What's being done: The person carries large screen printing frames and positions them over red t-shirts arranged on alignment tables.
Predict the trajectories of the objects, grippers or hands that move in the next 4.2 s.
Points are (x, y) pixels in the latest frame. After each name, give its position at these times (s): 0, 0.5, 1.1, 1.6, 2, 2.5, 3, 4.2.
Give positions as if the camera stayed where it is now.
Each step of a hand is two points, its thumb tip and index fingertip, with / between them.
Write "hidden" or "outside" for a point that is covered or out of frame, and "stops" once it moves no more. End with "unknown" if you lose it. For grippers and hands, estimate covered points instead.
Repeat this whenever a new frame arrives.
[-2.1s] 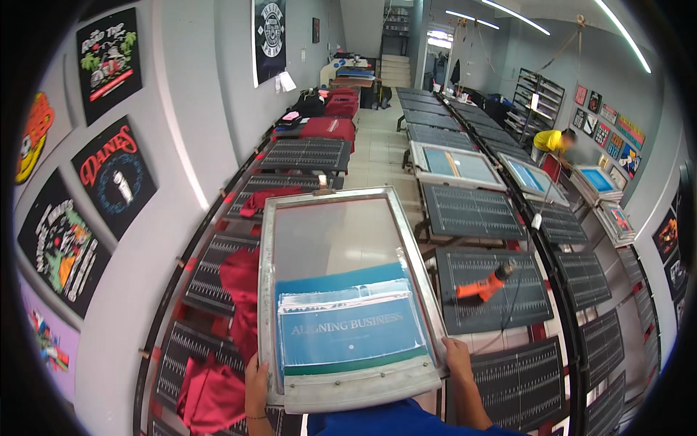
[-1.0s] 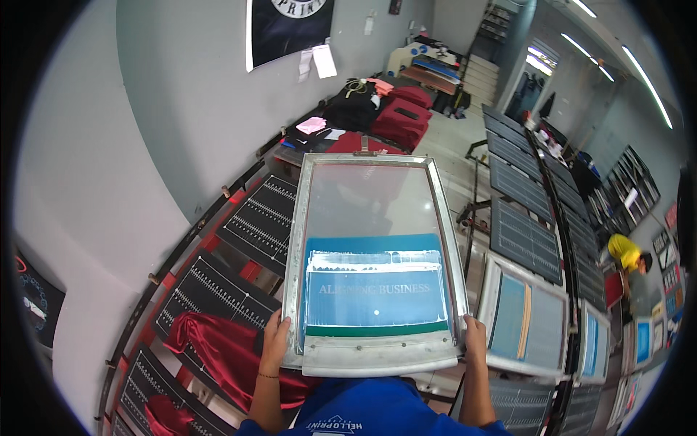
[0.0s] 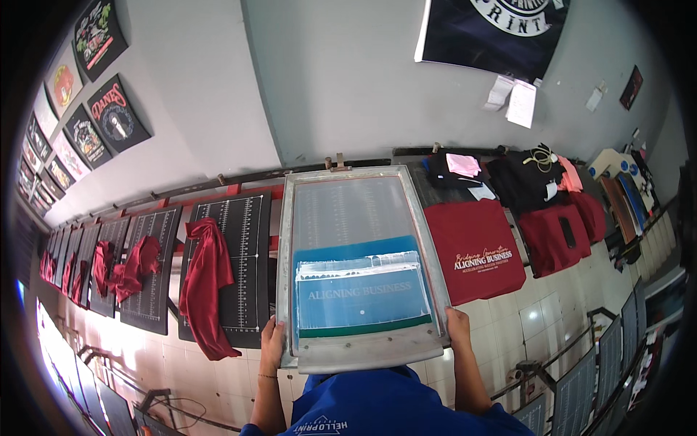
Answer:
screen printing frame with white ink: (357, 262) (352, 247) (349, 241) (348, 240) (346, 239) (346, 239) (346, 244) (409, 241)
left hand: (280, 323)/(278, 318) (278, 317)/(277, 312) (279, 314)/(285, 316) (279, 312)/(284, 316) (278, 311)/(285, 316) (277, 312)/(283, 315) (275, 308)/(283, 310) (270, 286)/(279, 287)
right hand: (448, 309)/(442, 315) (443, 303)/(437, 308) (439, 300)/(433, 306) (438, 298)/(431, 306) (437, 299)/(431, 308) (436, 294)/(430, 304) (433, 285)/(430, 294) (459, 295)/(450, 310)

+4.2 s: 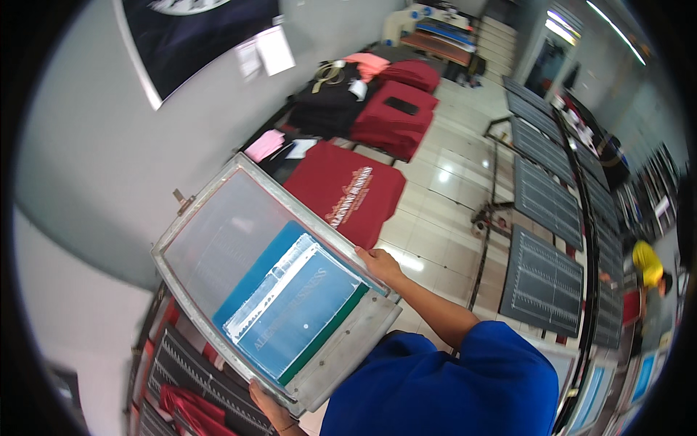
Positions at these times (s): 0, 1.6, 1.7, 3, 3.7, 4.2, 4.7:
screen printing frame with white ink: (272, 278) (556, 244) (555, 244) (589, 319) stops
screen printing frame with gold ink: (559, 368) (559, 368) (559, 368) (546, 390) outside hidden outside
left hand: (251, 381)/(256, 373) (478, 223)/(469, 223) (477, 224)/(468, 224) (504, 357)/(497, 360) (543, 387)/(537, 391) outside outside
right hand: (360, 249)/(368, 262) (512, 329)/(499, 334) (512, 330)/(499, 335) outside outside outside (308, 393)/(319, 394)

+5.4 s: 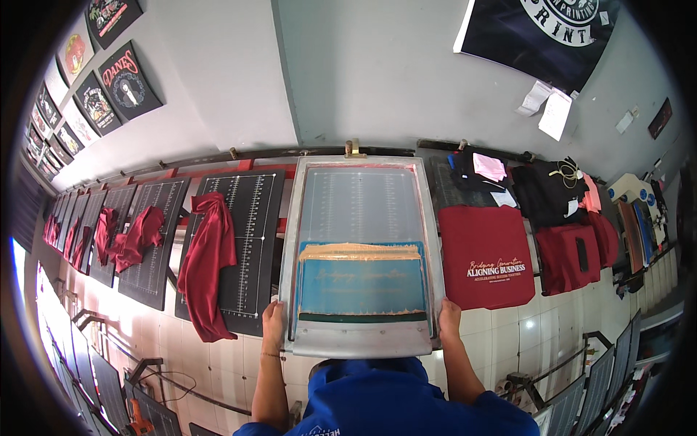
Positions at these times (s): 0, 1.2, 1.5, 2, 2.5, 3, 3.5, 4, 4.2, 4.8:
screen printing frame with gold ink: (360, 251) (332, 261) (288, 354) hidden hidden hidden hidden hidden hidden hidden
left hand: (280, 304)/(281, 301) (280, 336)/(279, 328) (318, 433)/(308, 425) unknown
right hand: (445, 299)/(437, 304) (452, 269)/(443, 272) (415, 250)/(404, 256) outside outside outside outside outside outside outside

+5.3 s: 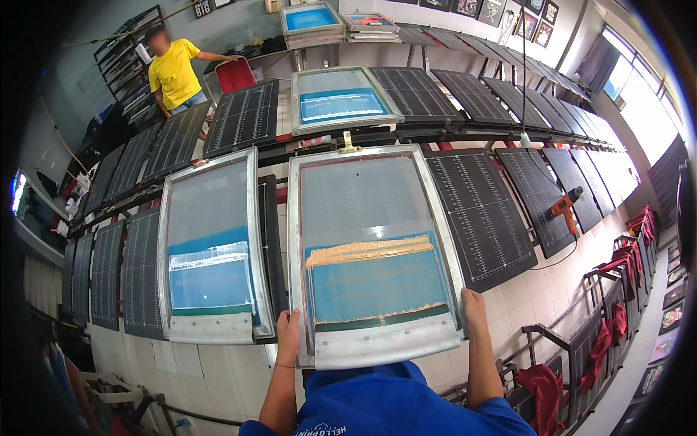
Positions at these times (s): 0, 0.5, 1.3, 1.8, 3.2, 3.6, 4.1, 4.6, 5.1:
screen printing frame with gold ink: (370, 251) (369, 241) (425, 227) (592, 267) (624, 210) (628, 199) (623, 189) (617, 181) (614, 180)
left hand: (294, 311)/(296, 314) (299, 300)/(302, 306) (333, 297)/(334, 298) (551, 271)/(546, 271) (609, 201)/(608, 204) (615, 192)/(614, 195) (618, 193)/(618, 196) (616, 193)/(617, 197) (614, 193)/(612, 194)
right hand: (463, 290)/(456, 297) (454, 272)/(449, 276) (507, 279)/(498, 283) (593, 347)/(587, 344) (632, 250)/(629, 250) (637, 232)/(635, 234) (633, 211)/(631, 213) (626, 193)/(625, 196) (623, 189)/(622, 193)

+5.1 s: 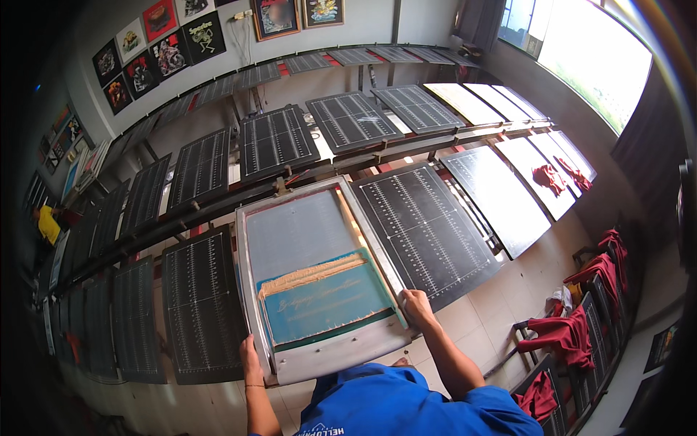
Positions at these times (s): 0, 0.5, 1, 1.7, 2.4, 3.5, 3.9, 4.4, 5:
screen printing frame with gold ink: (316, 277) (329, 276) (473, 240) (587, 233) (596, 187) (577, 159) (576, 158) (582, 161) (605, 186)
left hand: (249, 336)/(256, 335) (248, 328)/(254, 329) (383, 251)/(380, 255) (551, 214)/(546, 219) (576, 181)/(573, 186) (575, 176)/(574, 180) (576, 175)/(575, 179) (580, 173)/(580, 177) (588, 167)/(587, 170)
right hand: (404, 291)/(402, 299) (418, 301)/(413, 305) (517, 304)/(509, 306) (598, 295)/(593, 296) (614, 225)/(611, 226) (592, 169)/(591, 173) (591, 166)/(589, 170) (597, 176)/(595, 180) (616, 215)/(613, 217)

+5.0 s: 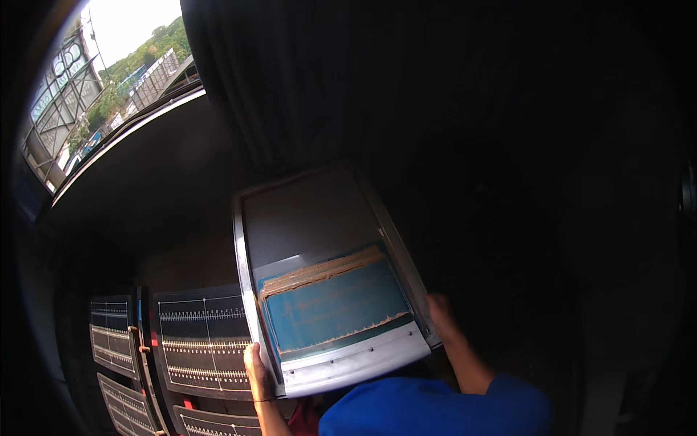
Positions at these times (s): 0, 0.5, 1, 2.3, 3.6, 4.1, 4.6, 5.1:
screen printing frame with gold ink: (329, 277) (446, 265) (445, 300) (444, 347) hidden hidden hidden hidden
left hand: (255, 345)/(263, 348) (350, 262)/(348, 266) (359, 270)/(355, 274) (358, 307)/(358, 308) outside outside unknown
right hand: (428, 296)/(423, 302) (483, 353)/(477, 358) (454, 389)/(447, 388) (442, 418)/(436, 414) unknown

